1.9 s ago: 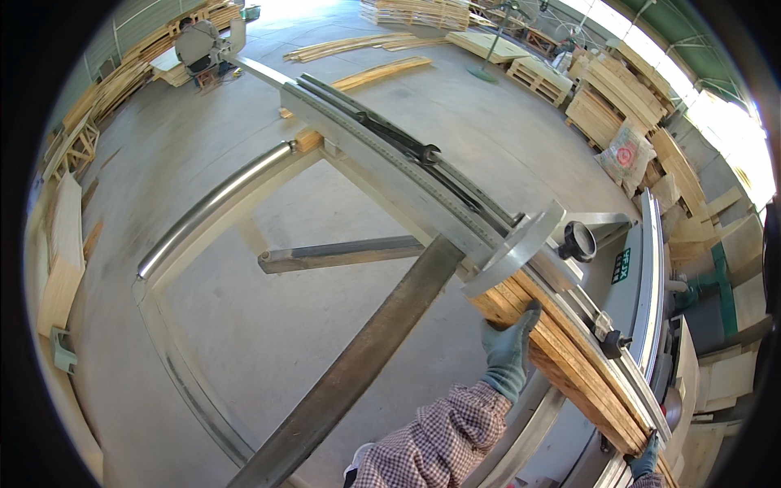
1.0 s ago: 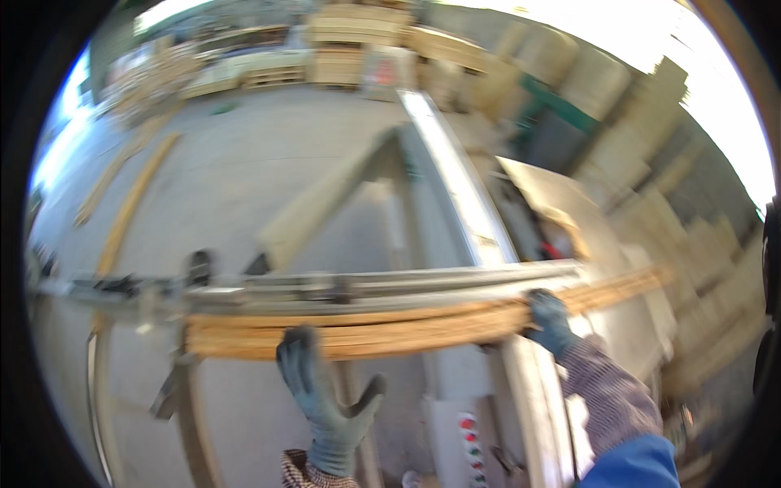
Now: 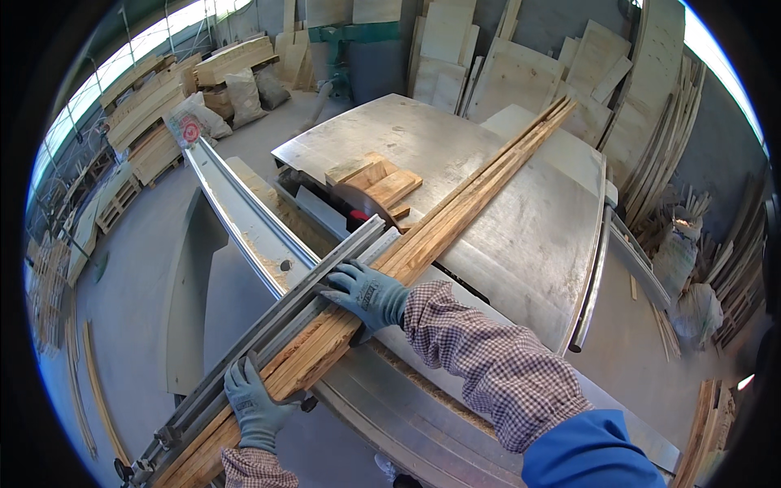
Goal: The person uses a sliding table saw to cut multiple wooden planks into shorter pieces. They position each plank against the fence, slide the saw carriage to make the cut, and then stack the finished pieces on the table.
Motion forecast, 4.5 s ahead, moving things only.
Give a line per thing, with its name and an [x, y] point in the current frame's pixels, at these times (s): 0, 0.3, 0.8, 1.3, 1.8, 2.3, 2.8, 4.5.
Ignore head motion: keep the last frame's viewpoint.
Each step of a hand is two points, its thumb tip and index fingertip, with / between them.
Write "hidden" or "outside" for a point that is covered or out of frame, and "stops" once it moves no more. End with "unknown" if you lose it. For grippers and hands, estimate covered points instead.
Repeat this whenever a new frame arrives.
bundle of wooden planks: [305, 354] [305, 350] [302, 351] [299, 348] [292, 343] [290, 323] [287, 314] [276, 356]
sliding saw carriage with fence: [281, 320] [279, 318] [275, 318] [274, 317] [269, 316] [272, 297] [270, 298] [246, 333]
left hand: [299, 398]/[246, 354] [295, 398]/[244, 354] [293, 396]/[242, 353] [290, 395]/[239, 351] [284, 386]/[235, 346] [275, 367]/[231, 325] [269, 370]/[221, 328] [290, 379]/[241, 338]
right hand: [356, 343]/[322, 288] [354, 342]/[319, 290] [350, 341]/[316, 292] [345, 340]/[311, 289] [338, 333]/[306, 285] [325, 318]/[301, 271] [472, 200]/[444, 166] [349, 320]/[316, 287]

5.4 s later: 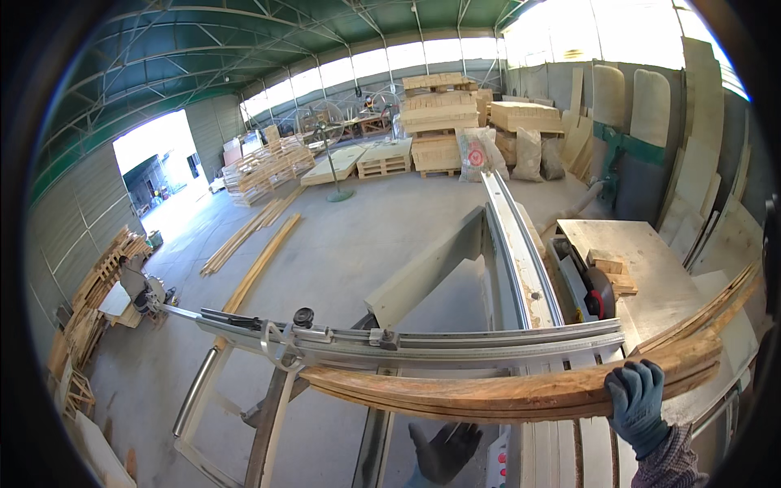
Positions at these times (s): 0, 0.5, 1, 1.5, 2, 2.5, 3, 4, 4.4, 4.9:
bundle of wooden planks: [525, 396] outside hidden hidden hidden hidden hidden hidden hidden hidden
bundle of wooden planks: [708, 311] [708, 311] [708, 311] [708, 311] [708, 311] [708, 311] [708, 311] [690, 293] [689, 299] [696, 298]
left hand: [418, 424]/[454, 408] outside/[447, 475] unknown

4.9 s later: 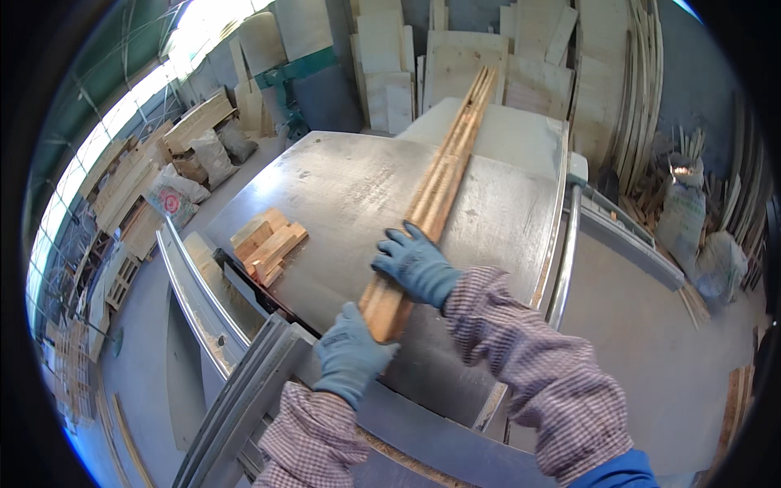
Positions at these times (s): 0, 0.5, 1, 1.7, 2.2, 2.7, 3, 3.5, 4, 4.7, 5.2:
bundle of wooden planks: [437, 195] [432, 301] [317, 419] [273, 435] [267, 442] [294, 417] [288, 418] [266, 445] [270, 448] [277, 447] [286, 440]
left hand: [393, 348]/[351, 317] outside outside outside outside outside outside outside outside outside outside
right hand: [389, 273]/[376, 264] [371, 472]/[328, 461] outside outside outside outside outside outside outside [259, 484]/[214, 468] [261, 485]/[214, 468]

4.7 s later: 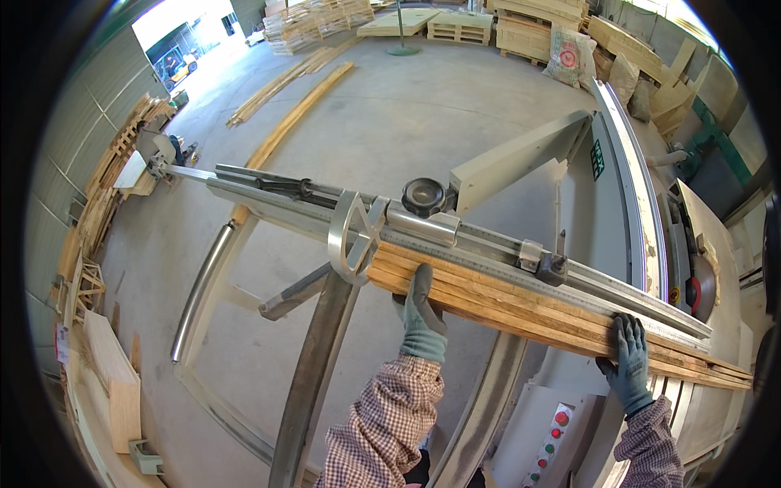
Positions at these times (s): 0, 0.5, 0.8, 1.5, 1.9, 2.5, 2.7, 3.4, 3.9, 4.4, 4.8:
bundle of wooden planks: [567, 327] [566, 328] [573, 333] [612, 344] [624, 342] [621, 337] [620, 332] [618, 305] [617, 291] [613, 279] [611, 272]
sliding saw carriage with fence: [567, 283] [567, 283] [567, 283] [567, 283] [602, 294] [617, 293] [621, 290] [628, 268] [635, 257] [638, 246] [637, 240]
left hand: [423, 268]/[411, 268] [462, 287]/[455, 282] [439, 282]/[441, 277] [574, 392]/[570, 330] [600, 365]/[626, 307] [598, 362]/[623, 299] [599, 359]/[623, 297] [599, 323]/[620, 264] [605, 310]/[622, 254] [613, 299]/[627, 244] [616, 292]/[629, 239]
right hand: [602, 362]/[619, 319] [606, 366]/[622, 320] [627, 377]/[651, 345] [631, 361]/[636, 340] [626, 362]/[643, 332] [643, 363]/[661, 320] [641, 360]/[658, 318] [645, 334]/[661, 286] [646, 322]/[660, 273] [649, 311]/[662, 261] [650, 306]/[662, 258]

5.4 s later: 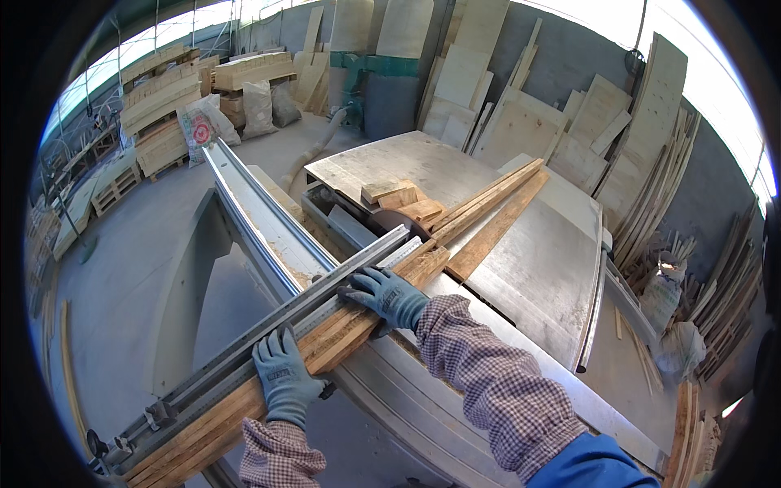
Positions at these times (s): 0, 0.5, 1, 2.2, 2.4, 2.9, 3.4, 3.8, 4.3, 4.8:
bundle of wooden planks: [320, 345] [333, 377] [348, 418] outside outside [672, 471] [689, 402] stops
bundle of wooden planks: [491, 198] [491, 198] [491, 198] [491, 198] [491, 198] [491, 198] [491, 198] [491, 198] [491, 198] [430, 199]
sliding saw carriage with fence: [293, 311] [305, 350] [602, 462] [602, 462] [602, 462] [602, 462] [602, 462] [602, 462] [300, 410] [302, 409]
left hand: [323, 382]/[283, 329] [354, 409]/[312, 359] [340, 475]/[310, 449] outside outside outside outside outside [277, 449]/[233, 429] [279, 469]/[235, 438]
right hand: [381, 339]/[343, 290] [399, 350]/[380, 326] [461, 369]/[454, 349] unknown

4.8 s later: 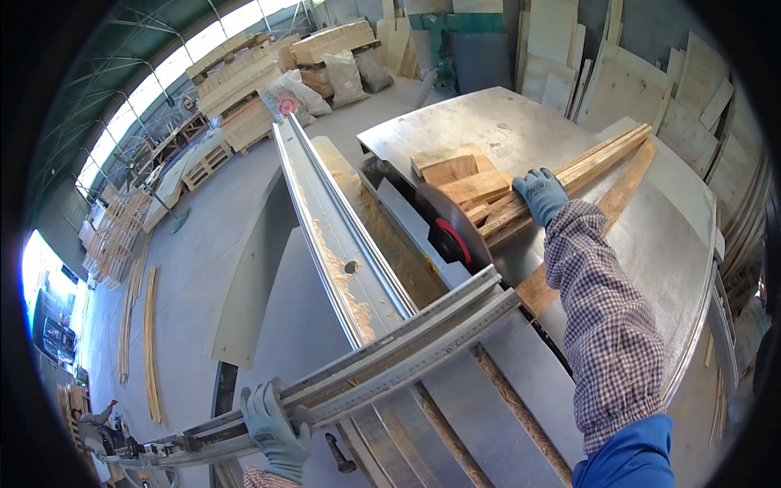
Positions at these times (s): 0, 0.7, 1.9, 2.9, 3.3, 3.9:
bundle of wooden planks: [567, 181] [620, 257] [556, 377] outside outside outside
single wooden plank: [613, 204] [613, 204] [694, 340] hidden hidden hidden
sliding saw carriage with fence: [354, 378] [354, 351] [302, 341] stops
left hand: [301, 423]/[271, 383] [294, 404]/[270, 371] outside outside outside outside
right hand: [531, 206]/[517, 187] [597, 319]/[591, 311] [569, 432]/[607, 396] outside outside outside

